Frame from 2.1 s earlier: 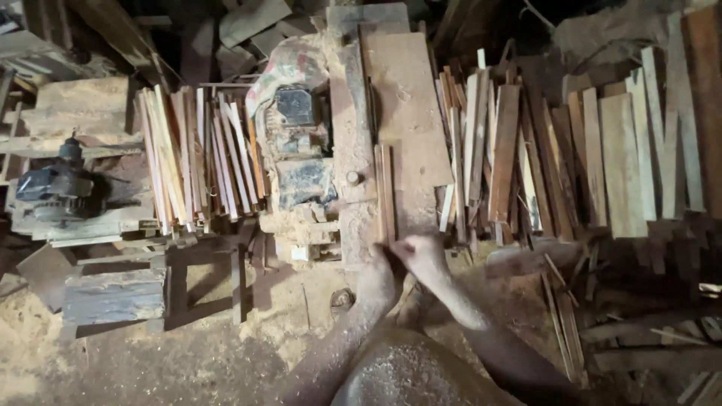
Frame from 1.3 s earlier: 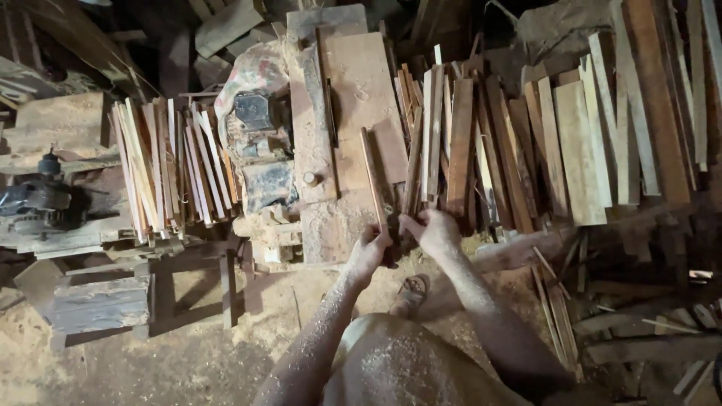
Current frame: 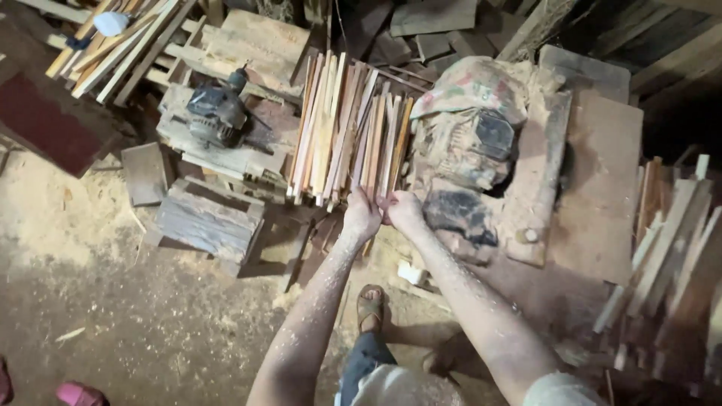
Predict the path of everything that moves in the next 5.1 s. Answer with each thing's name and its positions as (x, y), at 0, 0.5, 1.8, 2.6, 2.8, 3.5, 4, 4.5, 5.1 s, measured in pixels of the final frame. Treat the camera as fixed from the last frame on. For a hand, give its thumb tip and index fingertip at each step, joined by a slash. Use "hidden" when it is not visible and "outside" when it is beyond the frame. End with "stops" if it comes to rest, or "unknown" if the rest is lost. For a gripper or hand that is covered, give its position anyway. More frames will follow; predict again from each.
pale cream plank: hidden hidden hidden outside outside (684, 269) stops
long reddish-brown plank: outside outside outside outside outside (699, 272) (704, 269) (707, 278) (707, 278)
left hand: (375, 200)/(366, 190) (385, 210)/(386, 189) (714, 336)/(707, 314) outside outside/(688, 273) outside/(669, 266) outside outside outside
right hand: (379, 201)/(381, 202) (386, 203)/(385, 196) outside outside outside (696, 318)/(710, 304) outside outside outside

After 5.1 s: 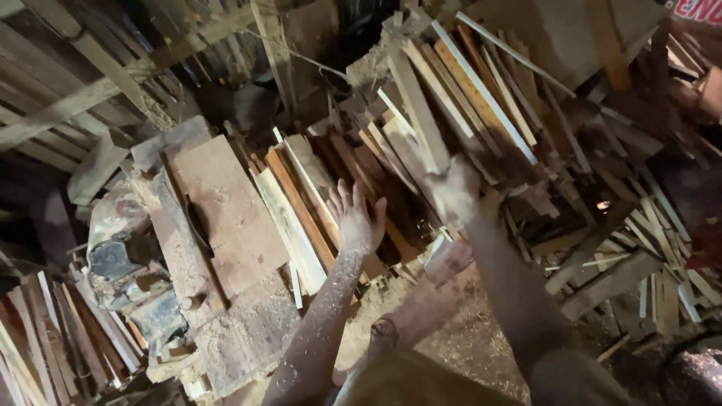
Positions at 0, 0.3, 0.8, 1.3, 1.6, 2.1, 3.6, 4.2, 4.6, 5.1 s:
long grey plank: (423, 122) (339, 202) (349, 200) hidden hidden hidden hidden hidden hidden hidden
wide pale boards: (408, 158) (408, 158) (418, 161) (400, 164) (336, 196) (331, 217) stops
bunch of thin wooden sticks: (487, 92) (487, 92) (487, 92) (487, 92) (487, 92) (487, 92) (487, 92) (543, 50) (545, 73) (545, 73)
orange-brown plank: (474, 96) (474, 96) (474, 96) (474, 96) (474, 96) (474, 96) (474, 96) (474, 96) (468, 122) (462, 122)
left hand: (386, 202)/(358, 184) (381, 200)/(336, 173) (388, 207)/(353, 181) (377, 202)/(344, 183) (339, 197)/(304, 187) (350, 211)/(307, 199) (372, 195)/(355, 172) (449, 175)/(425, 152) (458, 150)/(445, 155) (464, 125)/(456, 153)
right hand: (426, 178)/(446, 174) (366, 237)/(374, 223) (425, 205)/(459, 182) (403, 213)/(415, 207) (347, 244)/(357, 224) (414, 202)/(441, 187) (447, 152)/(451, 140) (491, 80)/(499, 70) (471, 111)/(493, 110) (448, 150)/(460, 136)

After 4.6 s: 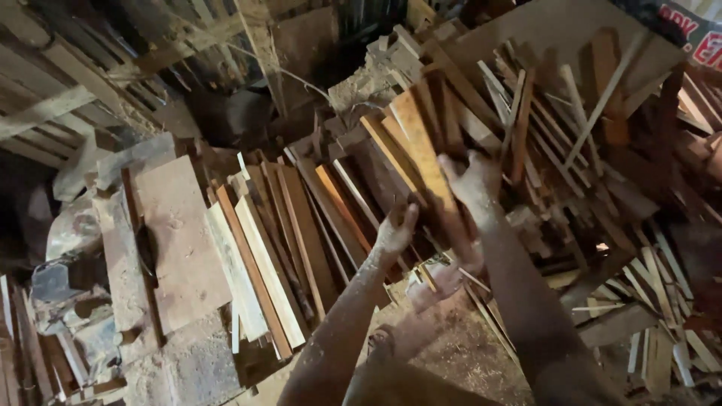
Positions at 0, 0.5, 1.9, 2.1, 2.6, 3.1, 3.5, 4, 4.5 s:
orange-brown plank: (432, 171) (415, 179) (305, 214) (303, 211) (309, 232) stops
short reddish planks: hidden hidden (408, 166) (406, 168) (282, 258) (268, 265) (253, 268) hidden hidden
wide dark brown board: hidden hidden hidden hidden hidden (393, 190) (343, 181) (265, 237) (264, 236)
left hand: (416, 203)/(408, 200) (415, 184)/(412, 206) (340, 239)/(295, 223) (335, 236)/(295, 219) (294, 243)/(252, 227) (291, 242)/(231, 231) (254, 237)/(242, 238) (255, 227)/(231, 226) (364, 186)/(357, 181)
right hand: (441, 156)/(469, 154) (408, 200)/(426, 182) (406, 188)/(428, 163) (405, 183)/(420, 174) (355, 198)/(367, 185) (389, 208)/(423, 192) (338, 226)/(365, 216) (322, 241)/(322, 233) (471, 165)/(471, 152)

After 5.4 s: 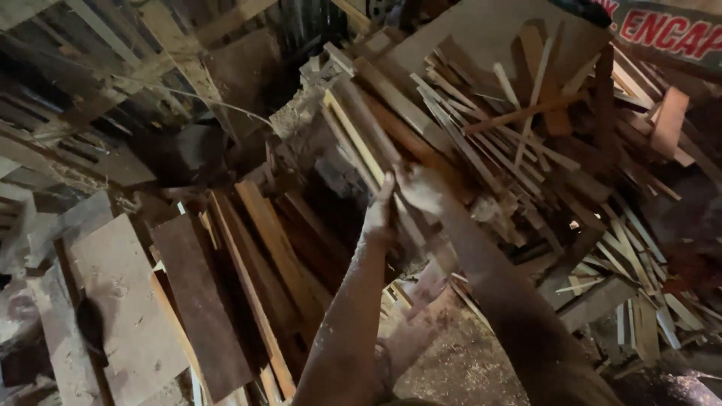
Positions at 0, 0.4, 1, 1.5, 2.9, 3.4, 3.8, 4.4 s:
bundle of grey-brown planks: (384, 169) (384, 185) (378, 182) (245, 306) (250, 314) stops
orange and pale plank pair: (406, 113) (398, 114) (401, 147) (274, 276) hidden hidden hidden hidden
long flat brown plank: hidden hidden hidden hidden (203, 305) (198, 327) (202, 405) outside
left hand: (399, 171)/(400, 170) (395, 193)/(389, 191) (401, 195)/(387, 187) (273, 313)/(265, 315) (246, 330)/(230, 324) (242, 350)/(207, 352) outside outside
right hand: (400, 179)/(410, 168) (419, 154)/(443, 130) (396, 181)/(425, 165) (300, 272)/(309, 261) (328, 267)/(343, 251) (297, 368)/(305, 354) outside/(203, 360) outside/(174, 392)

